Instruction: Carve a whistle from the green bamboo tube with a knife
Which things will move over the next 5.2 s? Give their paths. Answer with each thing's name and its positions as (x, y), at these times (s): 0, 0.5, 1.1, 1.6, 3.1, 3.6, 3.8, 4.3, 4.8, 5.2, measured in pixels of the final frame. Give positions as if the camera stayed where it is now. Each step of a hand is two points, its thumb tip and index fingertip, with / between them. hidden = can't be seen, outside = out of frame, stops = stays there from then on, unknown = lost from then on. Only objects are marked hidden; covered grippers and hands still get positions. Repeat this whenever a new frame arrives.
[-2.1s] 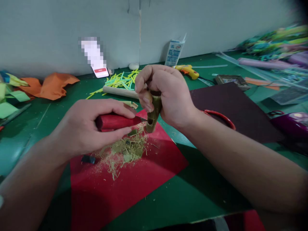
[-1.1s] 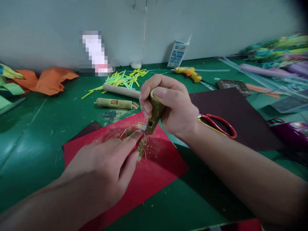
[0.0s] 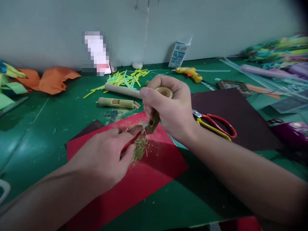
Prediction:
red-handled carving knife: (133, 140) (139, 136) (137, 138) (139, 134) (136, 142) (136, 142) (132, 142) (136, 143) (132, 144) (137, 144)
green bamboo tube with a rectangular notch: (156, 116) (153, 118) (154, 116) (152, 118) (165, 122) (166, 124) (168, 121) (165, 126) (164, 124) (163, 124)
left hand: (131, 142)/(140, 130) (135, 140)/(143, 122) (135, 141)/(142, 132) (137, 137)/(144, 118) (137, 148)/(146, 137) (139, 147)/(147, 136) (137, 147)/(143, 135) (144, 150)/(151, 140) (135, 149)/(142, 138) (140, 151)/(149, 139)
right hand: (141, 84)/(155, 98) (138, 85)/(154, 94) (141, 84)/(156, 98) (140, 82)/(155, 93) (145, 101)/(159, 116) (147, 102)/(163, 116) (150, 103)/(167, 115) (147, 103)/(164, 117) (146, 105)/(166, 117) (145, 102)/(165, 116)

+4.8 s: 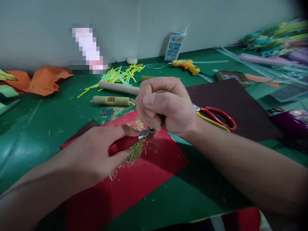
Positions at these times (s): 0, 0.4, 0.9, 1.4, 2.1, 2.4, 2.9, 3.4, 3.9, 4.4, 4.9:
red-handled carving knife: (128, 142) (134, 142) (129, 143) (134, 144) (131, 144) (135, 143) (134, 139) (129, 144) (134, 145) (141, 142) (132, 147)
green bamboo tube with a rectangular notch: (158, 119) (157, 120) (157, 121) (153, 124) (154, 118) (154, 118) (154, 120) (153, 118) (151, 119) (151, 117) (156, 112)
left hand: (131, 147)/(139, 135) (136, 149)/(145, 136) (131, 150)/(139, 135) (136, 150)/(146, 137) (132, 152)/(141, 138) (136, 150)/(144, 137) (136, 146)/(147, 133) (134, 150)/(141, 137) (136, 154)/(142, 138) (141, 151)/(146, 134) (135, 151)/(142, 135)
right hand: (138, 100)/(160, 112) (136, 96)/(159, 111) (138, 100)/(159, 112) (139, 96)/(155, 113) (136, 94)/(153, 111) (138, 93)/(158, 111) (135, 96)/(152, 112) (135, 95)/(156, 111) (134, 94)/(150, 109) (138, 86)/(157, 106) (144, 86)/(158, 102)

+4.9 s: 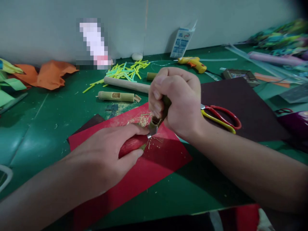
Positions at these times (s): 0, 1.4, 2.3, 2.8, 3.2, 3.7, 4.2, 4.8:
red-handled carving knife: (138, 141) (132, 131) (122, 119) (121, 99) (129, 105) (102, 74) (97, 77) (91, 79)
green bamboo tube with a rectangular notch: (164, 107) (177, 95) (170, 96) (163, 101) (156, 107) (119, 102) (128, 101) (145, 94)
left hand: (141, 145)/(148, 130) (130, 136)/(141, 117) (126, 122)/(127, 108) (116, 104)/(128, 101) (141, 128)/(136, 107) (93, 93)/(105, 80) unknown
right hand: (153, 81)/(167, 97) (191, 42)/(195, 75) (189, 52)/(196, 66) (176, 63)/(184, 70) (174, 74)/(177, 75) (127, 106)/(120, 106) (129, 115)/(124, 96) (142, 77)/(144, 84)

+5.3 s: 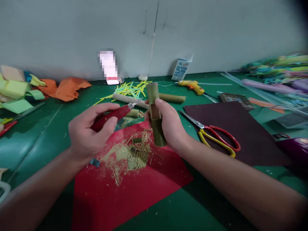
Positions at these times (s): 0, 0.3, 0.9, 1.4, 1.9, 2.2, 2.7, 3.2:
red-handled carving knife: (116, 116) (130, 121) (133, 122) (129, 123) (131, 130) (133, 131) (139, 130) (135, 130)
green bamboo tube with a rectangular notch: (155, 115) (156, 112) (156, 110) (153, 105) (156, 105) (158, 107) (157, 108) (154, 106)
left hand: (116, 118)/(120, 106) (125, 129)/(132, 117) (125, 128)/(134, 120) (130, 128)/(139, 117) (134, 133)/(145, 116) (134, 134)/(145, 117) (134, 135)/(143, 119) (135, 136)/(142, 115)
right hand: (156, 98)/(147, 104) (156, 97)/(148, 102) (156, 108)/(151, 98) (156, 101)/(153, 90) (144, 116)/(150, 94) (145, 116)/(149, 104) (145, 113)/(149, 104) (143, 116)/(152, 101)

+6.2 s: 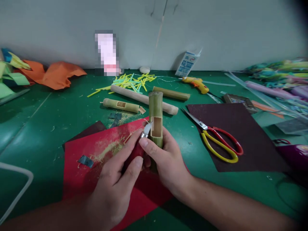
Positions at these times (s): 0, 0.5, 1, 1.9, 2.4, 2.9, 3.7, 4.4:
red-handled carving knife: hidden (144, 153) (142, 152) (139, 150) (139, 147) (138, 144) (137, 142) (114, 126)
green bamboo tube with a rectangular notch: (156, 127) (165, 120) (167, 118) (162, 119) (160, 119) (155, 121) (155, 123) (155, 120)
right hand: (141, 137)/(148, 135) (145, 133)/(154, 122) (146, 140)/(160, 115) (145, 133)/(152, 117) (142, 135)/(151, 120) (140, 134)/(146, 130) (142, 129)/(146, 136) (145, 134)/(149, 134)

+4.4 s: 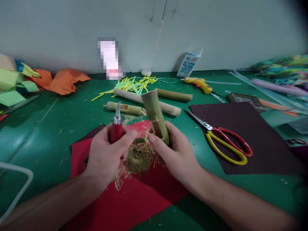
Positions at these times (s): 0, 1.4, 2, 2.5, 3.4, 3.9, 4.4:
red-handled carving knife: (116, 128) (119, 124) (139, 143) stops
green bamboo tube with a rectangular notch: (157, 122) (159, 129) (167, 122) (172, 122) (165, 122) (165, 119) (167, 122)
left hand: (134, 129)/(130, 130) (132, 124)/(131, 121) (145, 146)/(148, 144) (147, 145)/(149, 156) (146, 145)/(151, 141) (145, 147)/(147, 137) (145, 149)/(152, 136)
right hand: (147, 136)/(152, 135) (146, 137)/(150, 136) (147, 145)/(158, 125) (149, 150)/(159, 127) (149, 147)/(154, 123) (145, 143)/(152, 123) (147, 138)/(151, 125)

